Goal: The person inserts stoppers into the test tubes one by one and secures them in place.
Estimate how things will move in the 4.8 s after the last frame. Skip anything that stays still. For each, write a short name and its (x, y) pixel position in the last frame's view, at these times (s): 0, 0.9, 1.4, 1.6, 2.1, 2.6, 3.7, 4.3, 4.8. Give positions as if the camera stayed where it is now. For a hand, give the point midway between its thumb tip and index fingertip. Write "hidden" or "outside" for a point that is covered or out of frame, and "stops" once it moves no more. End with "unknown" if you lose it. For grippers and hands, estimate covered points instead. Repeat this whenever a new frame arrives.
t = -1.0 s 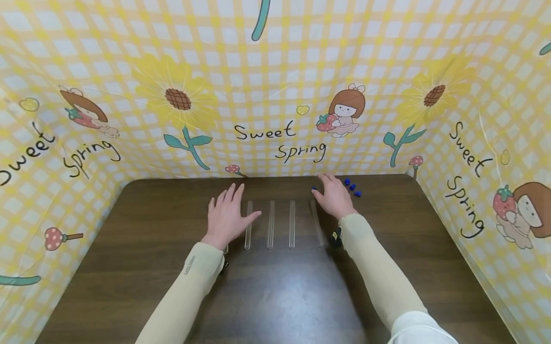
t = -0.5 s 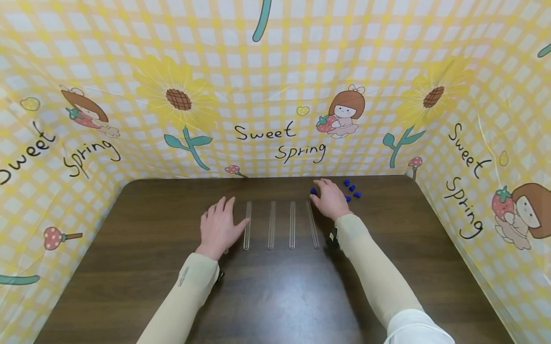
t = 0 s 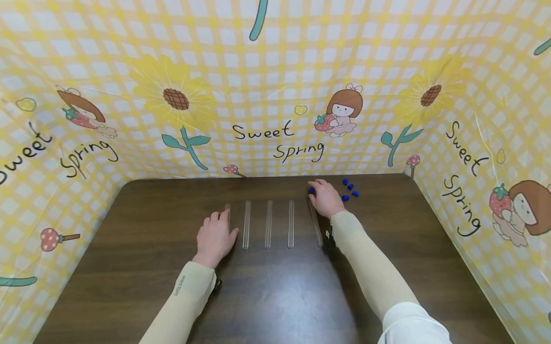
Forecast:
clear glass test tube: (226, 226) (230, 227) (234, 224) (234, 221) (237, 215) (244, 211) (263, 215) (266, 215) (269, 216)
small blue stopper: (312, 191) (315, 195) (318, 194) (318, 191) (314, 191) (314, 189) (303, 190) (297, 193) (295, 193)
left hand: (224, 218) (221, 223) (223, 227) (223, 223) (228, 217) (235, 212) (252, 219) (255, 221) (257, 220)
right hand: (299, 189) (305, 195) (307, 193) (306, 192) (301, 191) (303, 189) (293, 188) (288, 190) (286, 190)

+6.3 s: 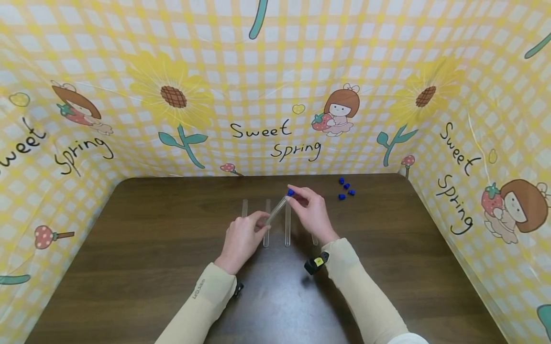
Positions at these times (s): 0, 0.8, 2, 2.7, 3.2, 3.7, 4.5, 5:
clear glass test tube: (272, 215) (274, 216) (275, 215) (275, 215) (276, 217) (271, 215) (262, 214) (257, 213)
small blue stopper: (291, 193) (291, 194) (292, 195) (291, 193) (292, 196) (285, 194) (275, 193) (268, 191)
left hand: (261, 220) (264, 221) (265, 221) (265, 219) (265, 222) (260, 221) (252, 220) (246, 220)
right hand: (278, 192) (276, 194) (276, 195) (276, 193) (278, 196) (281, 196) (297, 193) (306, 191)

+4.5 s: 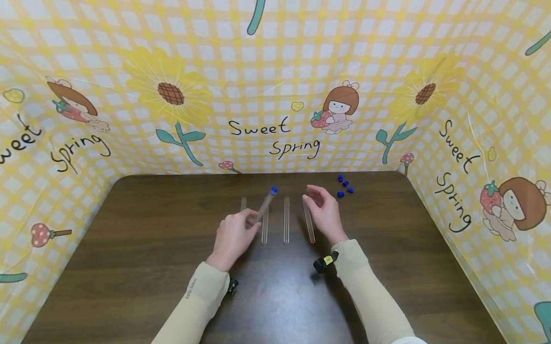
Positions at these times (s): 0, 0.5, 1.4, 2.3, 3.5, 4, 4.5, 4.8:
clear glass test tube: (261, 212) (255, 211) (247, 211) (233, 212) (217, 218) (217, 221) stops
small blue stopper: (274, 191) (266, 189) (255, 189) (240, 191) (221, 197) stops
left hand: (251, 218) (245, 218) (237, 218) (225, 219) (210, 220) stops
right hand: (296, 191) (305, 189) (315, 187) (324, 189) (324, 193) stops

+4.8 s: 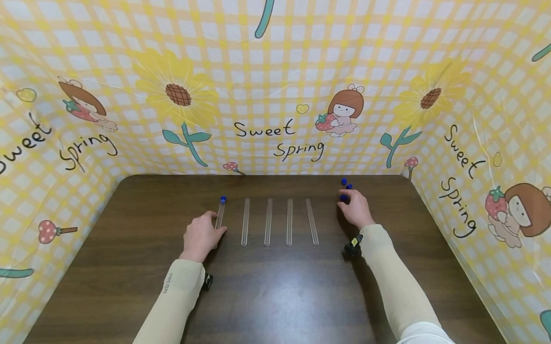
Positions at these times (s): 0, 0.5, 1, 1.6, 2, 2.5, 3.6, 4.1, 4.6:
left hand: (213, 220) (212, 219) (212, 217) (215, 213) (223, 212) (232, 214) (240, 220) stops

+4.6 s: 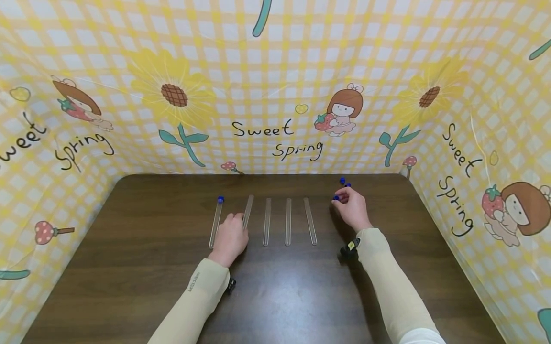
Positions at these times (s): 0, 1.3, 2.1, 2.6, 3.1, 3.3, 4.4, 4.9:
clear glass test tube: (246, 219) (255, 208) (260, 209) (263, 211) (268, 212) (269, 212) stops
small blue stopper: (336, 197) (333, 196) (328, 195) (324, 196) (321, 193) (320, 192) (314, 190) (311, 189)
left hand: (237, 221) (244, 213) (248, 216) (251, 217) (255, 218) (256, 218) stops
right hand: (324, 197) (322, 196) (317, 195) (313, 196) (310, 192) (309, 191) (303, 189) (301, 189)

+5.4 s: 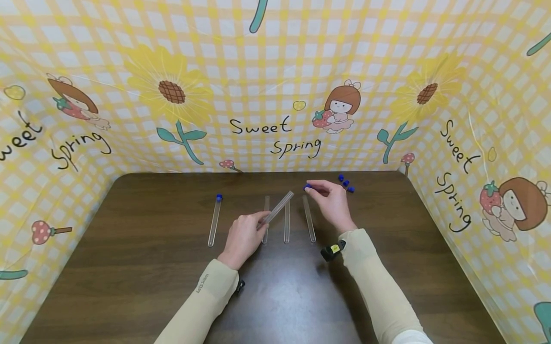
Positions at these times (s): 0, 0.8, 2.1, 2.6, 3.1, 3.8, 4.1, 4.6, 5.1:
small blue stopper: (307, 186) (301, 189) (299, 191) (298, 190) (297, 188) (298, 190) (297, 190) (293, 187) (285, 185)
right hand: (297, 185) (292, 187) (286, 189) (285, 189) (284, 187) (284, 189) (283, 189) (287, 187) (294, 185)

